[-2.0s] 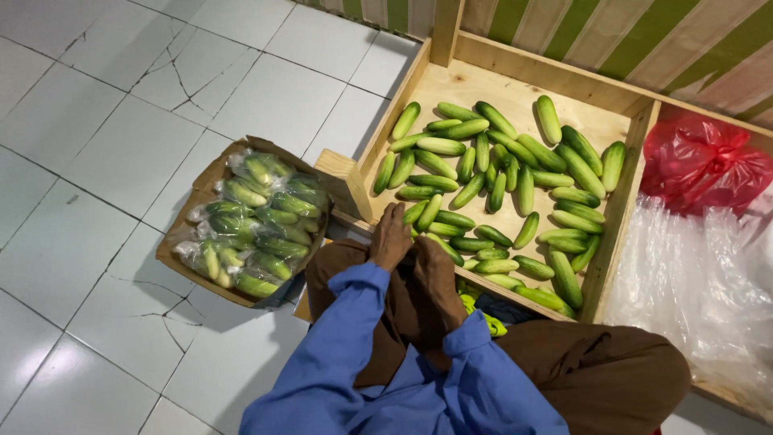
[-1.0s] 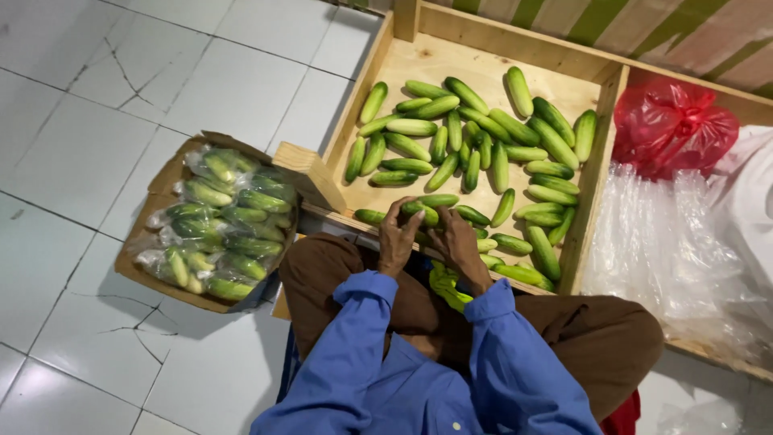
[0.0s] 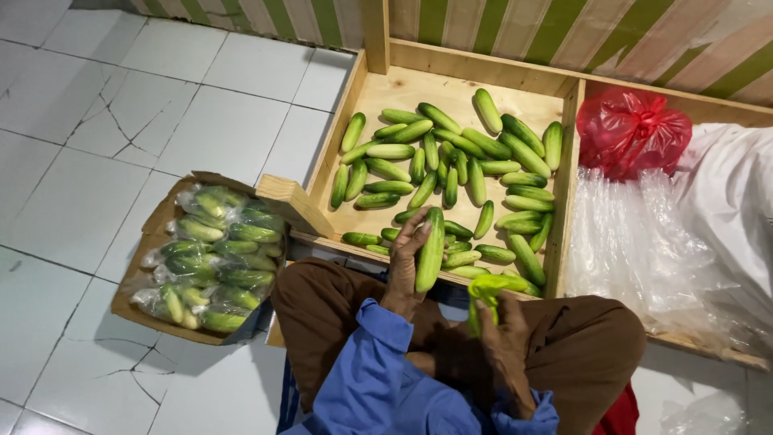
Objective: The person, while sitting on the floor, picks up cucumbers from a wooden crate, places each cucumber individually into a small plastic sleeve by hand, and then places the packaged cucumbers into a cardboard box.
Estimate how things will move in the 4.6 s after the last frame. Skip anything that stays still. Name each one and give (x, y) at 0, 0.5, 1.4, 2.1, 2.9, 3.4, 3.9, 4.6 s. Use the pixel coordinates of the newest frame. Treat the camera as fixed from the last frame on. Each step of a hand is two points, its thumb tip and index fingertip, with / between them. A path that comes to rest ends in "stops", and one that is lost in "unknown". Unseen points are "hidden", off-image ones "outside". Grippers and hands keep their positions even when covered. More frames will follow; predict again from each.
green cucumber: (430, 250) (459, 283) (451, 257) (464, 278) (456, 256) (455, 276) (433, 245) (517, 235)
neon yellow-green cloth: (487, 296) (483, 255) (439, 298) (493, 237) (457, 289) (485, 244) (454, 287) (469, 295)
left hand: (428, 225)/(431, 211) (455, 249)/(466, 238) (445, 241)/(459, 231) (458, 247)/(470, 247) (446, 241)/(458, 234) (449, 244)/(459, 243) (420, 225)/(435, 223) (514, 214)/(520, 218)
right hand: (478, 303)/(485, 291) (485, 276)/(495, 254) (445, 314)/(447, 300) (495, 257)/(503, 247) (463, 295)/(468, 288) (485, 252)/(496, 246) (454, 300)/(456, 286) (552, 260)/(552, 251)

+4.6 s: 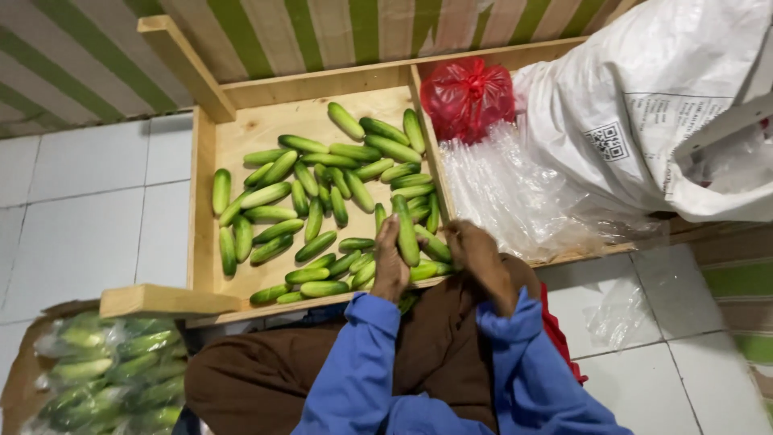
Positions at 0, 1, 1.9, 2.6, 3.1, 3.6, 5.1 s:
green cucumber: (406, 231) (452, 217) (387, 233) (350, 272) (363, 259) (370, 251) (387, 244)
small clear plastic sleeve: hidden hidden (401, 206) (351, 238) (341, 243) (307, 227) (322, 256)
left hand: (394, 214)/(402, 215) (447, 202)/(451, 203) (370, 211)/(381, 203) (331, 254)/(345, 250) (308, 249)/(324, 257) (324, 244)/(310, 244) (359, 269)/(345, 262)
right hand: (447, 238)/(445, 230) (473, 180)/(480, 173) (409, 225)/(411, 221) (356, 279)/(333, 283) (363, 264)/(357, 244) (353, 260)/(359, 249) (368, 253)/(373, 243)

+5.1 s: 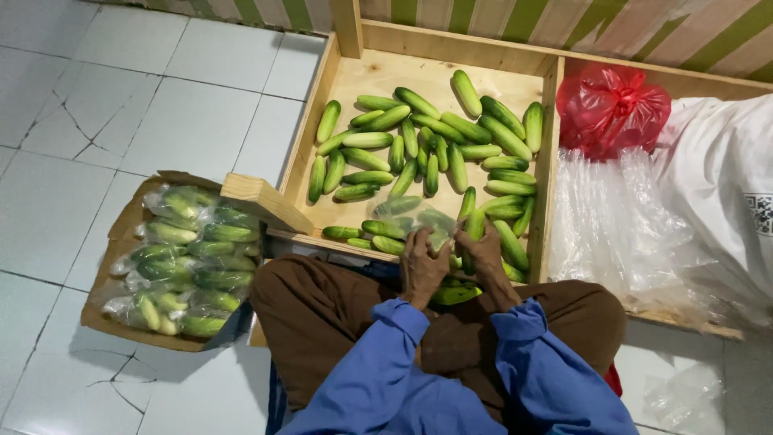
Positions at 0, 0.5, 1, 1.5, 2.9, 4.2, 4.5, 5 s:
green cucumber: (475, 230) (459, 229) (463, 217) (467, 233) (449, 235) (441, 239) (444, 238) (447, 241)
small clear plastic sleeve: (413, 217) (417, 209) (428, 212) (447, 215) (451, 226) (445, 229) stops
left hand: (443, 244)/(432, 231) (433, 241)/(429, 230) (425, 226)/(425, 227) (437, 212)/(437, 200) (451, 224)/(446, 198) (427, 205)/(431, 205) (439, 220)/(428, 190) (459, 218)/(451, 210)
right hand: (452, 232)/(460, 224) (449, 239)/(455, 219) (450, 229)/(459, 208) (463, 246)/(467, 215) (483, 226)/(479, 224) (467, 212)/(464, 208) stops

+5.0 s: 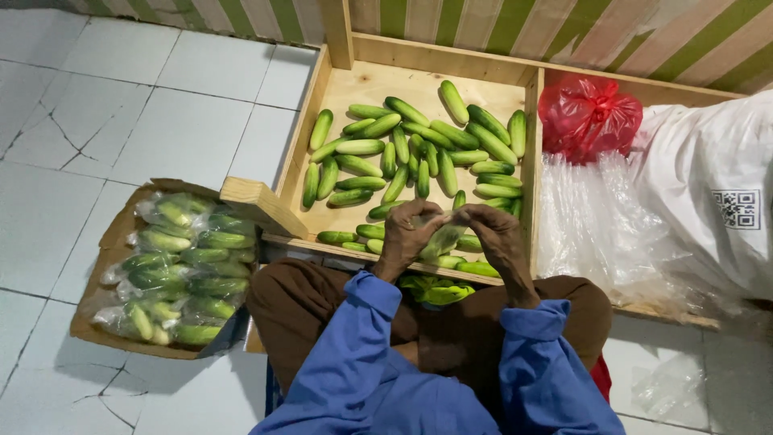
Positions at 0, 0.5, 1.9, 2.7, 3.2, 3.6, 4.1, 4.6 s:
green cucumber: (440, 240) (438, 233) (445, 240) (425, 248) (420, 256) (427, 227) (405, 217) (426, 242)
small clear plastic sleeve: (441, 233) (441, 227) (446, 233) (427, 244) (423, 252) (427, 227) (405, 217) (426, 236)
left hand: (450, 218)/(442, 211) (448, 206)/(443, 211) (444, 220)/(454, 212) (451, 221)/(447, 213) (447, 212)/(442, 198) (417, 221)/(444, 243) (432, 249)/(429, 249) (415, 240)/(417, 230)
right hand: (460, 216)/(458, 210) (454, 227)/(458, 215) (455, 223)/(460, 214) (449, 233)/(457, 217) (448, 229)/(455, 219) (443, 238)/(445, 232) (434, 265)/(432, 260) (427, 251)/(427, 242)

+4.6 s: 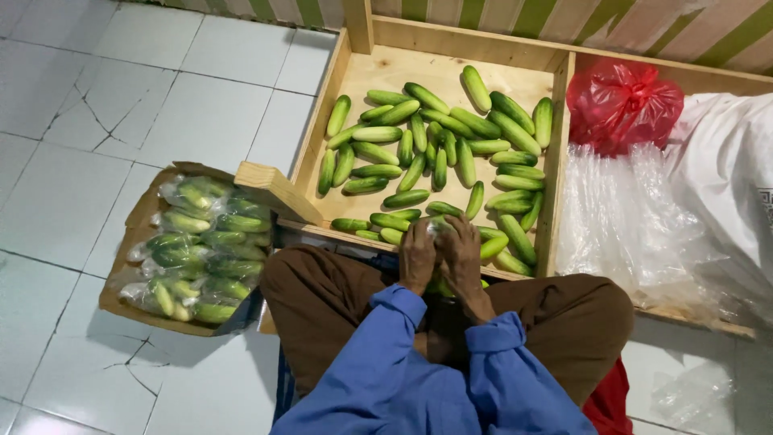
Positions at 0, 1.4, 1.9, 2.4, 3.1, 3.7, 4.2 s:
green cucumber: (438, 236) (429, 244) (436, 238) (439, 239) (425, 235) (351, 233) (266, 256)
small clear plastic sleeve: (438, 230) (429, 235) (437, 230) (440, 232) (424, 231) (351, 227) (265, 251)
left hand: (428, 233)/(429, 223) (431, 232)/(427, 223) (437, 230)/(432, 210) (439, 225)/(436, 222) (416, 219)/(415, 218) (326, 220)/(330, 222) (241, 247)/(244, 253)
right hand: (438, 244)/(439, 235) (440, 239)/(433, 228) (450, 224)/(447, 221) (443, 225)/(445, 227) (422, 221)/(429, 214) (370, 220)/(373, 214) (303, 247)/(307, 229)

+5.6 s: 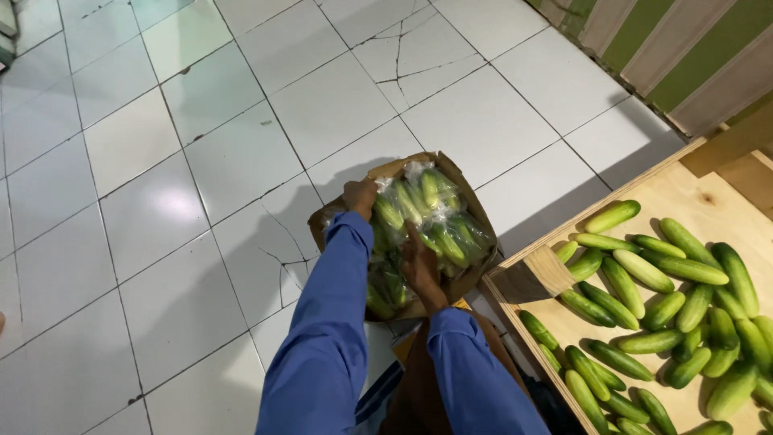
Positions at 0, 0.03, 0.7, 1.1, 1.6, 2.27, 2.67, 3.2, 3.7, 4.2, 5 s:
left hand: (377, 185)/(369, 188) (377, 186)/(369, 190) (375, 192)/(375, 191) (398, 206)/(393, 197) (400, 219)/(391, 203) (409, 257)/(408, 249) (510, 340)/(515, 334) outside (597, 404)/(610, 379) (599, 407)/(608, 363) (624, 399)/(610, 378)
right hand: (400, 266)/(408, 223) (400, 263)/(407, 224) (405, 238)/(405, 234) (400, 246)/(402, 233) (396, 255)/(405, 223) (414, 281)/(407, 256) (492, 344)/(499, 327) outside outside (630, 377)/(637, 354) (612, 391)/(625, 380)

